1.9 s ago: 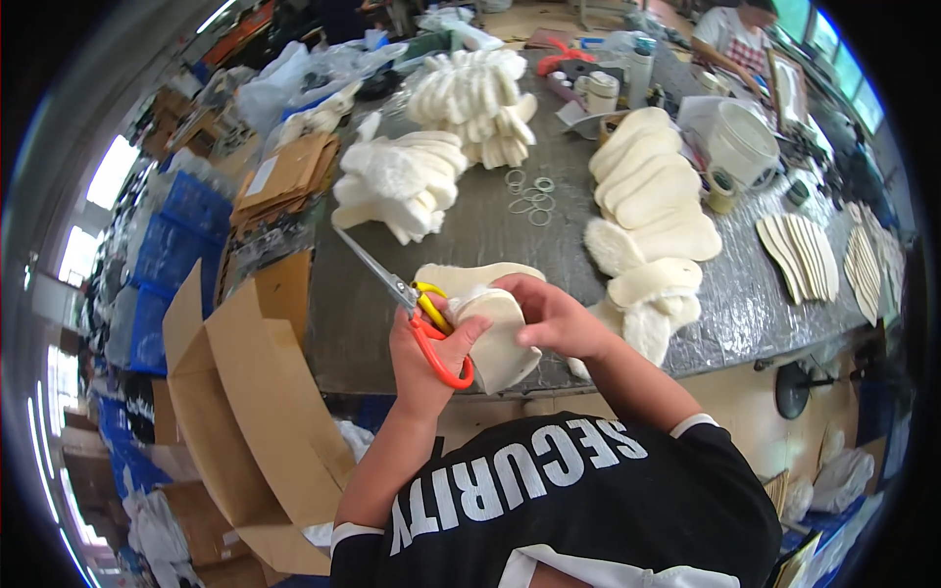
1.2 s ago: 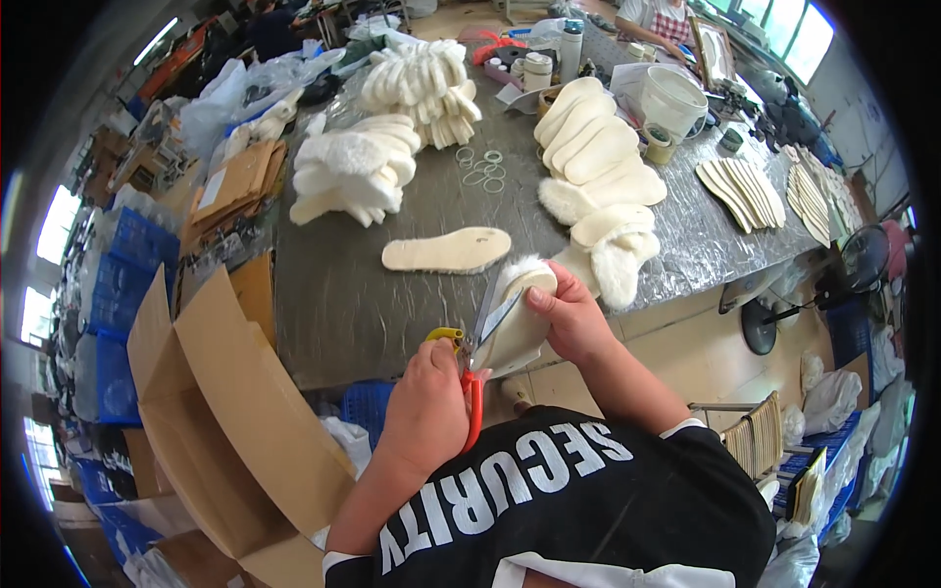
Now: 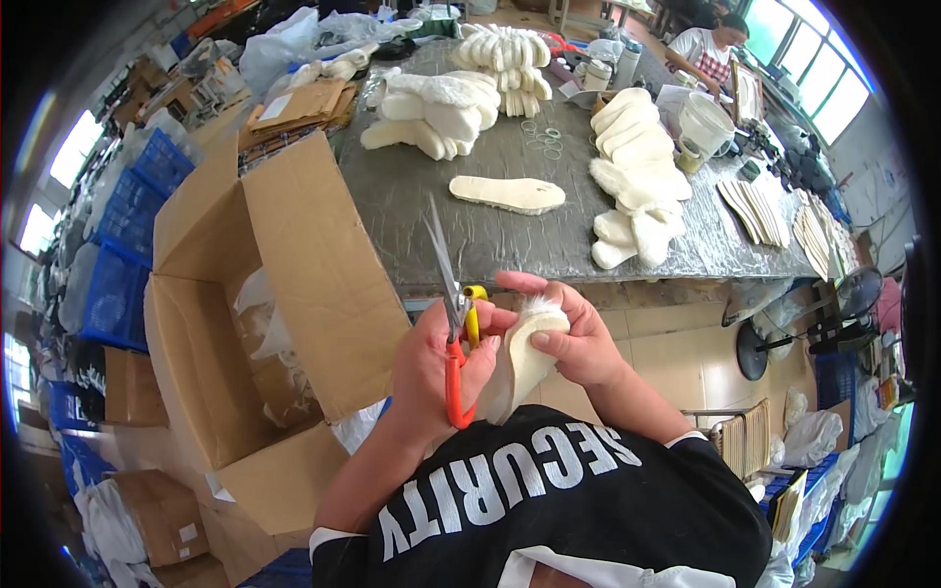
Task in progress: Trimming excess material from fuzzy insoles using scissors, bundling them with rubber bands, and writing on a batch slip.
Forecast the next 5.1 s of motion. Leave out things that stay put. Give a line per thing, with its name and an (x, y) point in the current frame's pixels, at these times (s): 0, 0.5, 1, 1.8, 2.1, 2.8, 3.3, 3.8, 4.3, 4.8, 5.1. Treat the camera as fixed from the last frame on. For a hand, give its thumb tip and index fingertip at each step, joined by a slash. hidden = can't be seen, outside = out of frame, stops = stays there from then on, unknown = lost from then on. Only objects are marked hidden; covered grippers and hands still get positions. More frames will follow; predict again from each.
scissors with red and yellow handles: (457, 309) (490, 321) (475, 310) (526, 331) (524, 340) (519, 348) (510, 353) (498, 355) (494, 361) (492, 368) (486, 378)
cream fuzzy insole: (522, 356) (557, 304) (565, 301) (567, 306) (566, 310) (561, 319) (566, 329) (557, 335) (554, 343) (552, 354) (553, 360)
left hand: (491, 343)/(491, 318) (504, 346)/(483, 341) (497, 325)/(477, 314) (520, 360)/(507, 342) (513, 366)/(507, 355) (517, 369)/(501, 364) (515, 371)/(494, 368) (502, 372)/(481, 361) (492, 381)/(477, 377) (486, 386)/(472, 378) (485, 398)/(467, 393)
right hand: (535, 336)/(538, 313) (586, 267)/(579, 251) (615, 243)/(596, 232) (584, 285)/(576, 263) (577, 286)/(572, 268) (562, 301)/(554, 285) (554, 312)/(546, 302) (542, 322)/(535, 314) (538, 333)/(528, 322) (533, 348)/(526, 337) (537, 351)/(530, 341)

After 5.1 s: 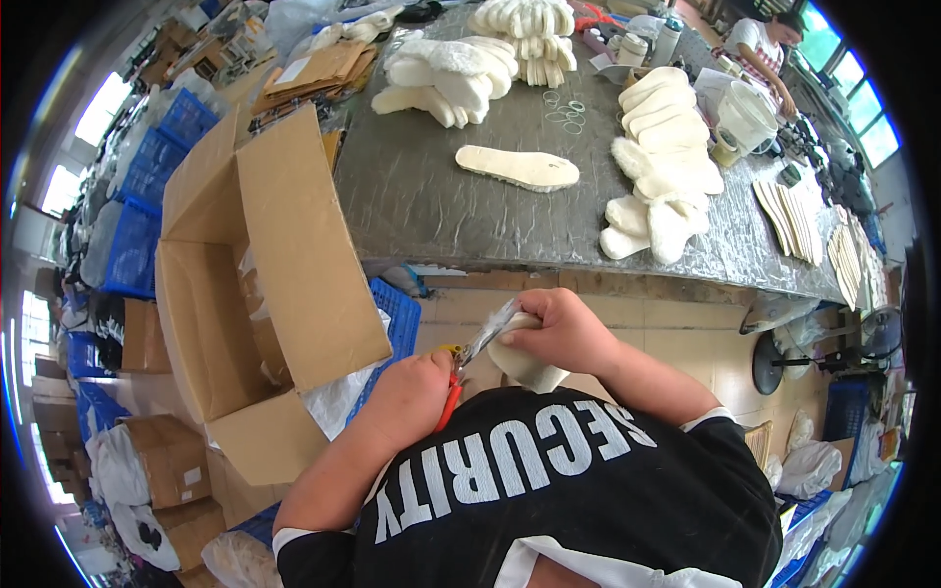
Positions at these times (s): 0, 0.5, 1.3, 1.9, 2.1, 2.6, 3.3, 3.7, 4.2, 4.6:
scissors with red and yellow handles: (457, 360) (446, 374) (446, 380) (448, 380) (448, 383) (454, 381) (459, 385) (477, 373) (389, 343) (262, 384)
cream fuzzy insole: (523, 353) (511, 362) (504, 359) (517, 373) (523, 372) (523, 374) (533, 375) (552, 364) (483, 314) (285, 323)
left hand: (452, 380)/(436, 373) (445, 394)/(428, 374) (439, 396)/(425, 388) (441, 396)/(427, 385) (444, 404)/(431, 391) (446, 397)/(433, 382) (445, 399)/(435, 391) (466, 389)/(454, 381) (385, 368)/(366, 367) (271, 400)/(264, 402)
right hand: (506, 341)/(504, 329) (502, 354)/(506, 344) (498, 367)/(495, 349) (505, 370)/(505, 355) (518, 375)/(518, 364) (520, 376)/(520, 361) (530, 383)/(533, 364) (547, 370)/(560, 354) (462, 321)/(445, 299) (265, 347)/(265, 330)

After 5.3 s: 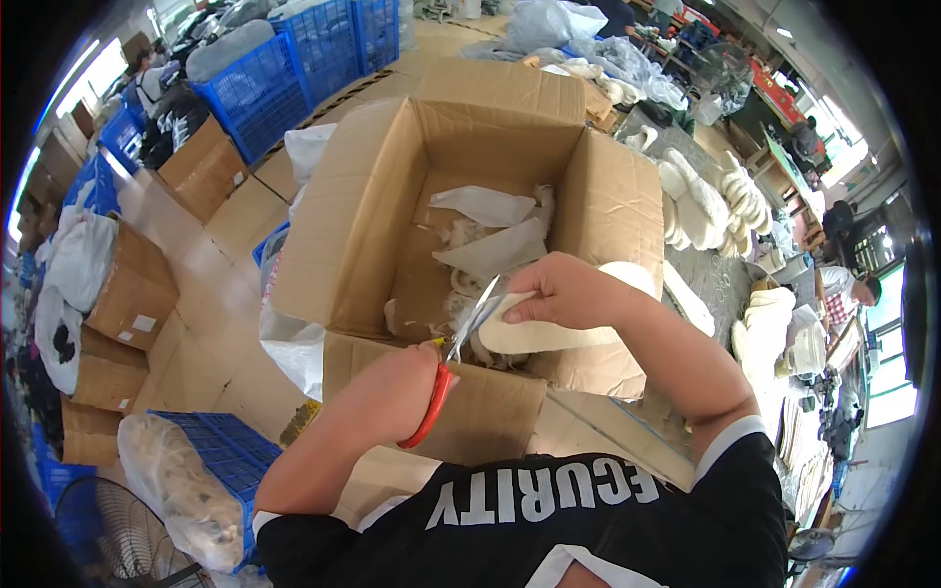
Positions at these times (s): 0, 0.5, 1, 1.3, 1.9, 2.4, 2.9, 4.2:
scissors with red and yellow handles: (448, 353) (455, 370) (464, 360) (424, 319) (420, 254) (459, 314) (490, 381) (445, 376)
cream fuzzy insole: (559, 319) (569, 333) (569, 330) (569, 310) (571, 308) (597, 331) (620, 334) (579, 312)
left hand: (454, 386)/(428, 385) (450, 388)/(428, 384) (465, 387)/(450, 393) (434, 306)/(458, 326) (464, 283)/(439, 268) (518, 335)/(495, 330) (492, 411)/(474, 394) (459, 406)/(444, 397)
right hand: (508, 318)/(512, 311) (524, 347)/(516, 329) (520, 337)/(517, 323) (529, 304)/(523, 292) (533, 298)/(525, 283) (570, 352)/(518, 331) (592, 349)/(589, 315) (509, 344)/(501, 322)

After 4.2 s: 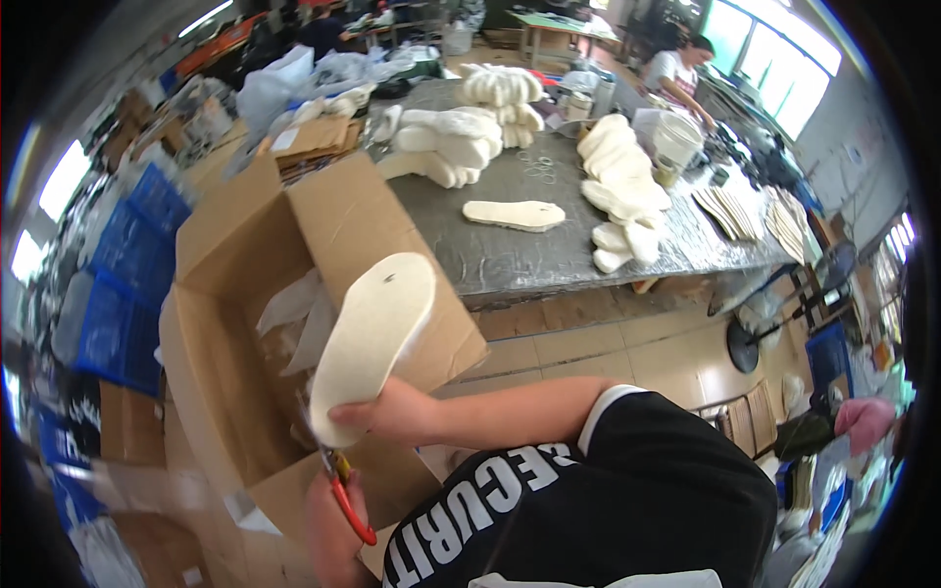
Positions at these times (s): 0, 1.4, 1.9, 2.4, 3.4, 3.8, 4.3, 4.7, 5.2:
scissors with red and yellow handles: (332, 463) (312, 443) (439, 238) (442, 303) (431, 417) (433, 416) (427, 416) (428, 422) (422, 434)
cream fuzzy insole: (515, 215) (517, 211) (593, 162) (578, 256) (386, 386) (379, 397) (382, 391) (383, 401) (384, 412)
left hand: (359, 476)/(348, 476) (330, 430)/(338, 435) (506, 242)/(479, 230) (494, 313)/(487, 308) (462, 428)/(440, 432) (459, 429)/(435, 427) (453, 428)/(432, 430) (449, 433)/(434, 433) (445, 442)/(434, 444)
right hand: (333, 414)/(321, 401) (525, 221)/(538, 224) (604, 169)/(581, 157) (553, 269)/(518, 263) (416, 347)/(396, 309) (416, 357)/(393, 311) (409, 363)/(388, 315) (405, 373)/(386, 325) (406, 390)/(382, 337)

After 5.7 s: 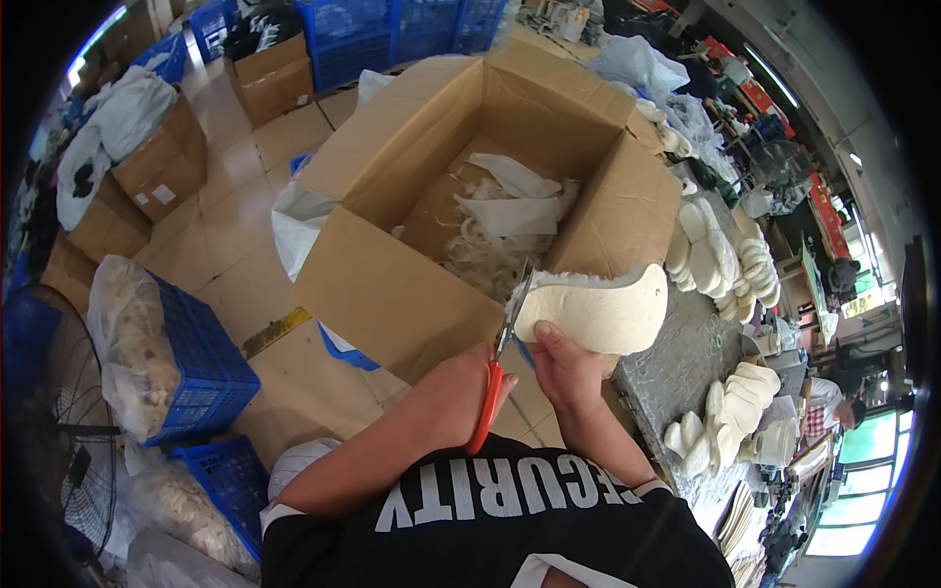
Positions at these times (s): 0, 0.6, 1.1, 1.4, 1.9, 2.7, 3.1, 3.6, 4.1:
scissors with red and yellow handles: (496, 357) (484, 363) (476, 365) (469, 372) (461, 365) (467, 337) (463, 334) (460, 333) (473, 310)
cream fuzzy insole: (591, 310) (581, 302) (581, 305) (581, 304) (578, 292) (587, 284) (582, 275) (580, 270) (576, 255)
left hand: (505, 383)/(491, 374) (496, 402)/(483, 403) (480, 388)/(465, 378) (471, 391)/(450, 385) (463, 388)/(441, 381) (461, 361)/(441, 356) (456, 358)/(434, 354) (453, 353)/(433, 349) (478, 328)/(471, 348)
right hand: (543, 326)/(565, 286) (544, 320)/(559, 281) (536, 333)/(549, 290) (538, 337)/(550, 290) (531, 336)/(537, 285) (532, 314)/(545, 278) (524, 312)/(537, 273) (522, 308)/(533, 271) (521, 287)/(534, 255)

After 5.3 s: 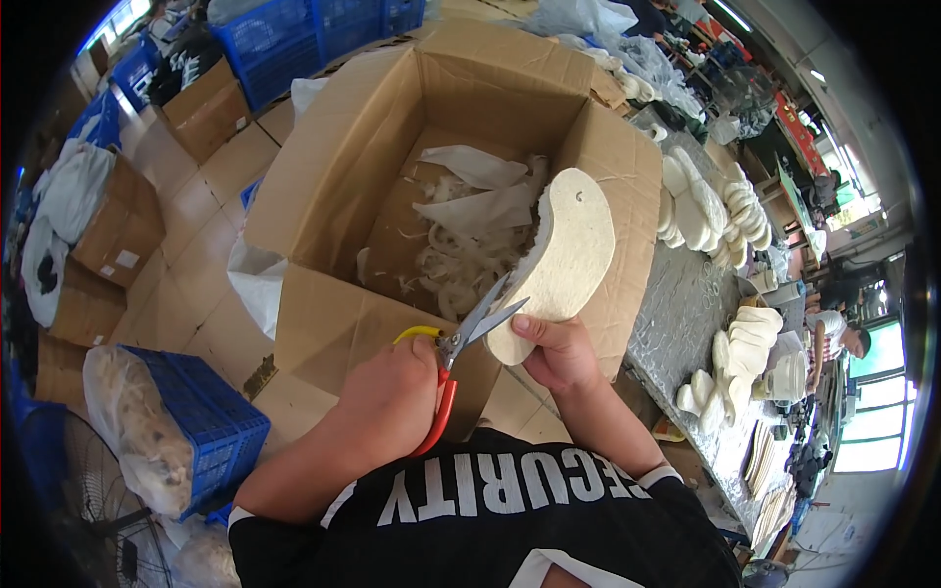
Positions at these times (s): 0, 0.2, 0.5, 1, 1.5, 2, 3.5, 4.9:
scissors with red and yellow handles: (448, 350) (453, 360) (457, 375) (458, 374) (463, 375) (427, 302) (468, 390) (467, 369)
cream fuzzy insole: (562, 268) (561, 269) (565, 275) (568, 272) (564, 274) (566, 257) (587, 274) (574, 280)
left hand: (432, 379)/(419, 366) (441, 390)/(422, 384) (441, 404)/(432, 404) (446, 402)/(435, 401) (458, 400)/(440, 402) (446, 324)/(462, 344) (462, 410)/(441, 406) (467, 395)/(441, 391)
right hand: (513, 321)/(515, 269) (513, 331)/(515, 276) (516, 338)/(516, 278) (514, 340)/(523, 284) (513, 348)/(515, 290) (527, 308)/(522, 256) (533, 348)/(533, 299) (546, 310)/(536, 267)

